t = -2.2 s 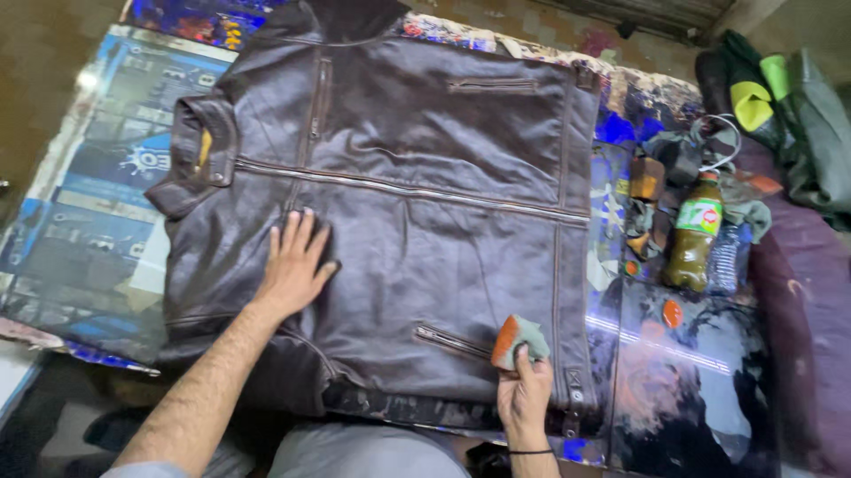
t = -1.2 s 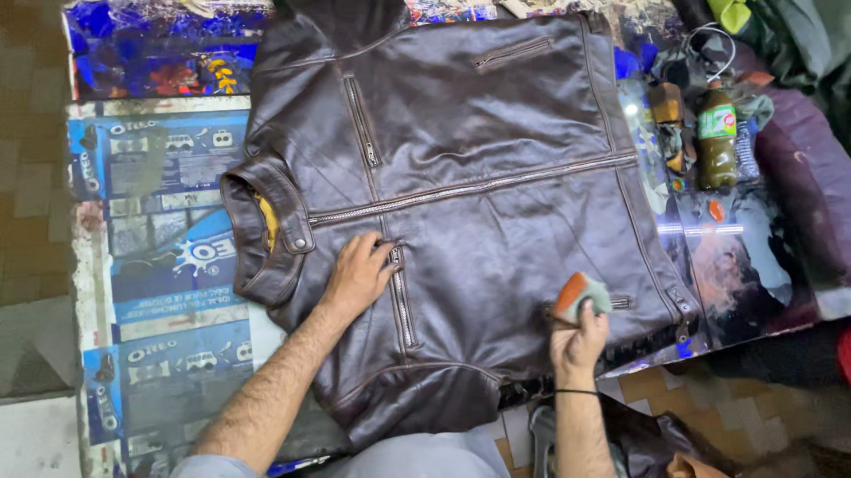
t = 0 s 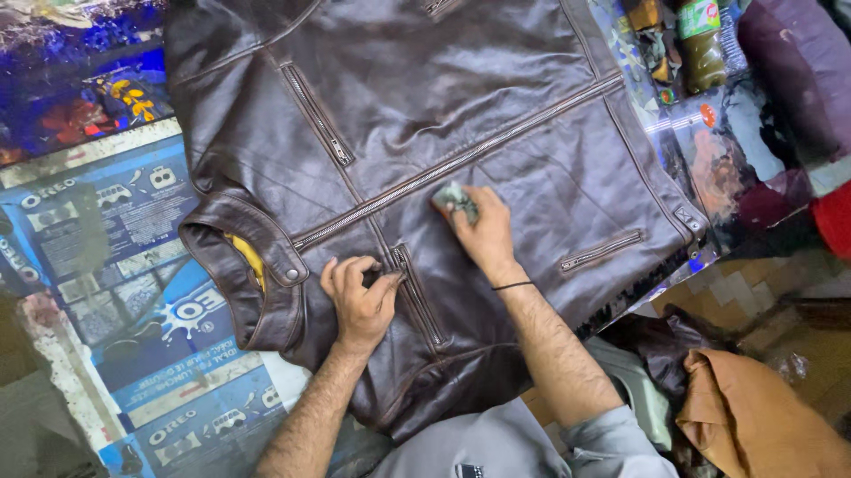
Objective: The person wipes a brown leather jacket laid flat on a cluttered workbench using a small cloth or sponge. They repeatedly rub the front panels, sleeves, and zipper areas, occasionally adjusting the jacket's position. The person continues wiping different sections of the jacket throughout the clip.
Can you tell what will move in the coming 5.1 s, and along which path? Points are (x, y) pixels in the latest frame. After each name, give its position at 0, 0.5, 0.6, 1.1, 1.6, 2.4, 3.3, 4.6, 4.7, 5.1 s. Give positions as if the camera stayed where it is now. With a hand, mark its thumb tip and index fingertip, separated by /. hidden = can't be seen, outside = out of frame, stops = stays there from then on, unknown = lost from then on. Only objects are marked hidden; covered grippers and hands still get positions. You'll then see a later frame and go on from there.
small green cloth with orange stain: (455, 200) (409, 220) (440, 203) (418, 219) (415, 236) (513, 263) (422, 288) (496, 293) (455, 339) (565, 278)
left hand: (399, 279)/(395, 276) (396, 285)/(394, 284) (395, 285)/(393, 284) (394, 284)/(394, 284) (393, 286)/(394, 284) (389, 286)/(387, 281) (388, 284)/(385, 283) (437, 374)/(394, 310) (438, 380)/(395, 312) (455, 373)/(450, 328)
right hand: (440, 219)/(443, 196) (421, 231)/(408, 206) (438, 231)/(432, 204) (418, 234)/(431, 218) (436, 238)/(431, 224) (510, 268)/(522, 251) (451, 282)/(447, 257) (500, 305)/(500, 287) (485, 321)/(475, 303) (567, 298)/(559, 273)

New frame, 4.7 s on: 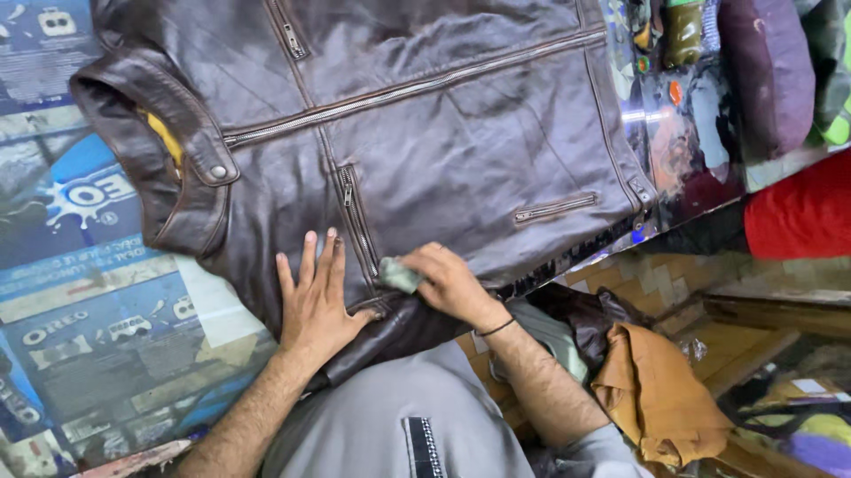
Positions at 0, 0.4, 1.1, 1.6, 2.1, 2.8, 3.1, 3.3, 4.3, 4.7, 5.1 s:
brown leather jacket: (386, 97) (386, 97) (386, 97) (386, 97) (386, 97) (386, 97) (386, 97) (386, 97) (406, 93) (395, 93) (395, 88)
small green cloth with orange stain: (398, 275) (518, 228) (431, 285) (454, 226) (475, 257) (553, 217) (375, 268) (353, 202) (383, 92) (608, 44) (698, 146)
left hand: (373, 315)/(336, 238) (392, 308)/(393, 260) (399, 349)/(421, 332) (388, 351)/(421, 333) (442, 365)/(464, 330) (203, 281)/(156, 274) (263, 269)/(178, 248) (259, 275)/(177, 249) (186, 286)/(144, 260) (172, 285)/(128, 269) (155, 278)/(142, 258)
right hand: (430, 261)/(423, 240) (515, 248)/(511, 221) (466, 273)/(448, 258) (456, 251)/(439, 231) (508, 252)/(497, 234) (549, 215)/(553, 199) (390, 259)/(374, 239) (365, 227)/(347, 198) (395, 99)/(403, 75) (589, 51)/(607, 41) (680, 150)/(704, 136)

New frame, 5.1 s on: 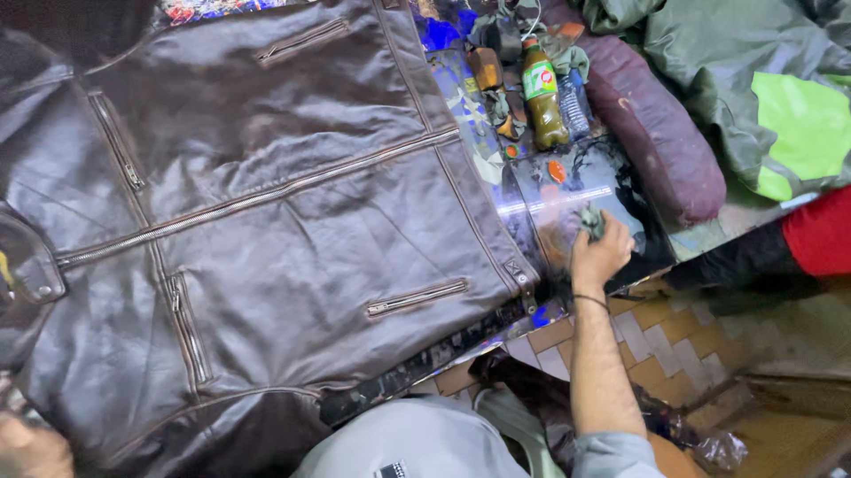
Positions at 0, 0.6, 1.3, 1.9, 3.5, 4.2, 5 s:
brown leather jacket: (246, 206) (252, 207) (236, 213) (246, 208) (233, 214) (247, 222) (245, 223)
small green cloth with orange stain: (592, 223) (584, 240) (584, 240) (584, 240) (458, 217) (134, 68) (152, 114)
left hand: (7, 396)/(0, 377) (84, 469)/(105, 445) (25, 442)/(68, 396) (120, 437)/(130, 420) (103, 87)/(73, 73) (111, 74)/(82, 56) (105, 71)/(59, 44)
right hand: (581, 227)/(600, 212) (434, 372)/(422, 359) (316, 457)/(282, 425) (463, 294)/(465, 271) (465, 222)/(466, 208) (156, 90)/(159, 72) (179, 123)/(183, 105)

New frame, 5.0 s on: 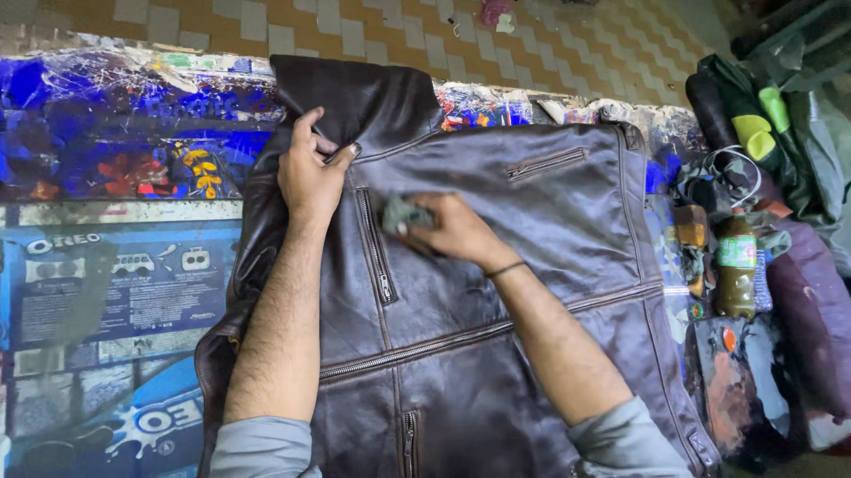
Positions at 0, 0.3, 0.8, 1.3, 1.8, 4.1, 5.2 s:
brown leather jacket: (445, 339) (463, 325) (463, 325) (463, 325) (463, 329) (439, 372) (493, 410)
small green cloth with orange stain: (403, 215) (584, 311) (762, 408) (765, 415) stops
left hand: (355, 150)/(321, 114) (365, 162)/(355, 131) (369, 193)/(352, 154) outside/(301, 467) outside (426, 332)/(424, 295) (653, 473)/(646, 468)
right hand: (416, 224)/(419, 202) (579, 313)/(582, 294) (741, 398)/(769, 397) (636, 428)/(659, 411) outside (675, 462)/(684, 450) outside/(652, 454)

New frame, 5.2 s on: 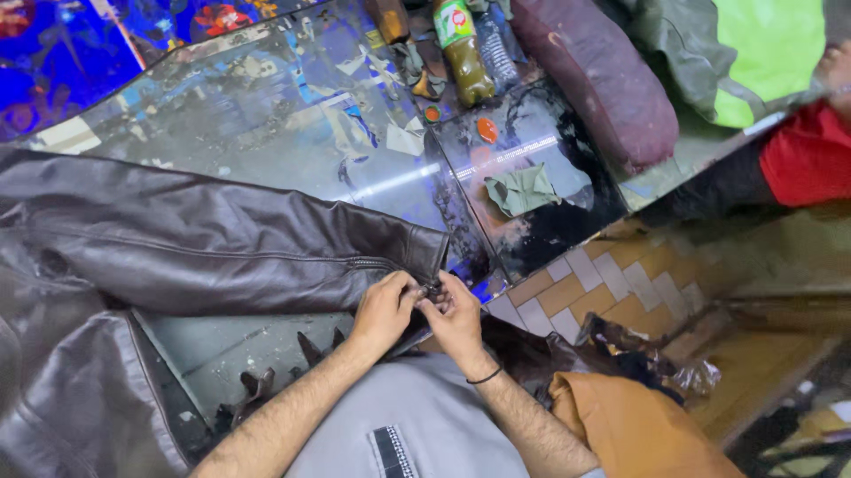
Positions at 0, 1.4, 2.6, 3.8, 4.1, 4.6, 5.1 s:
brown leather jacket: (133, 285) (3, 310) (116, 296) (121, 307) (129, 298) (236, 262) (236, 262)
left hand: (415, 289)/(410, 288) (190, 235)/(194, 217) (381, 232)/(389, 193) (362, 258)/(368, 231) (367, 292)/(365, 255) (366, 300)/(371, 258) (371, 299)/(374, 258)
right hand: (421, 302)/(432, 274) (389, 164)/(365, 154) (410, 249)/(402, 238) (401, 251)/(393, 215) (398, 248)/(389, 213) (488, 210)/(515, 172) (507, 196)/(512, 174)

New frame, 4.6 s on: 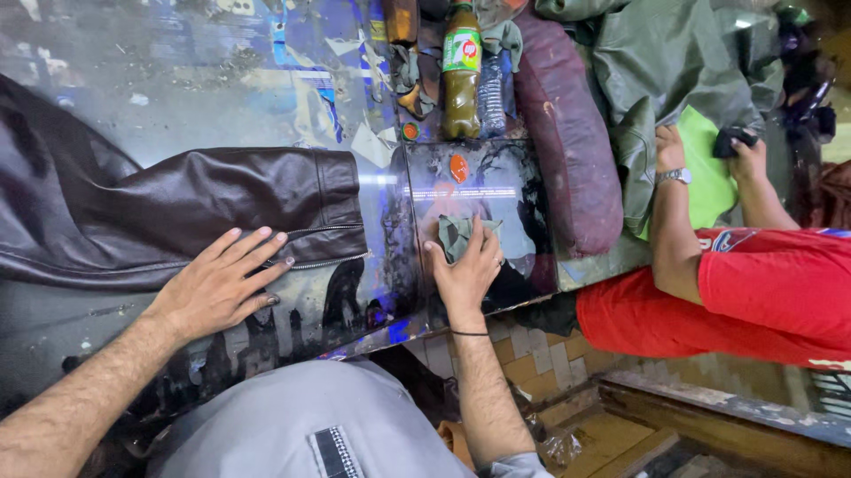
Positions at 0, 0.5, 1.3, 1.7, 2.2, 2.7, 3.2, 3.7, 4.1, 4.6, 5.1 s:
small green cloth with orange stain: (463, 235) (455, 236) (468, 239) (478, 235) (484, 234) (487, 242) (352, 250) (415, 238) (369, 257) (407, 265) (363, 269)
left hand: (267, 303)/(290, 258) (273, 303)/(293, 259) (272, 304)/(293, 259) (272, 302)/(294, 258) (271, 301)/(295, 263) (310, 266)/(318, 230) (315, 268)/(318, 220) (320, 268)/(322, 221) (321, 270)/(322, 223) (309, 241)/(332, 225) (307, 243)/(330, 226)
right hand: (430, 248)/(469, 221) (454, 241)/(465, 221) (435, 253)/(457, 235) (476, 243)/(483, 229) (493, 236)/(498, 219) (484, 239)/(506, 229) (363, 248)/(380, 237) (396, 238)/(413, 238) (384, 253)/(405, 248) (396, 263)/(417, 261) (389, 262)/(403, 263)

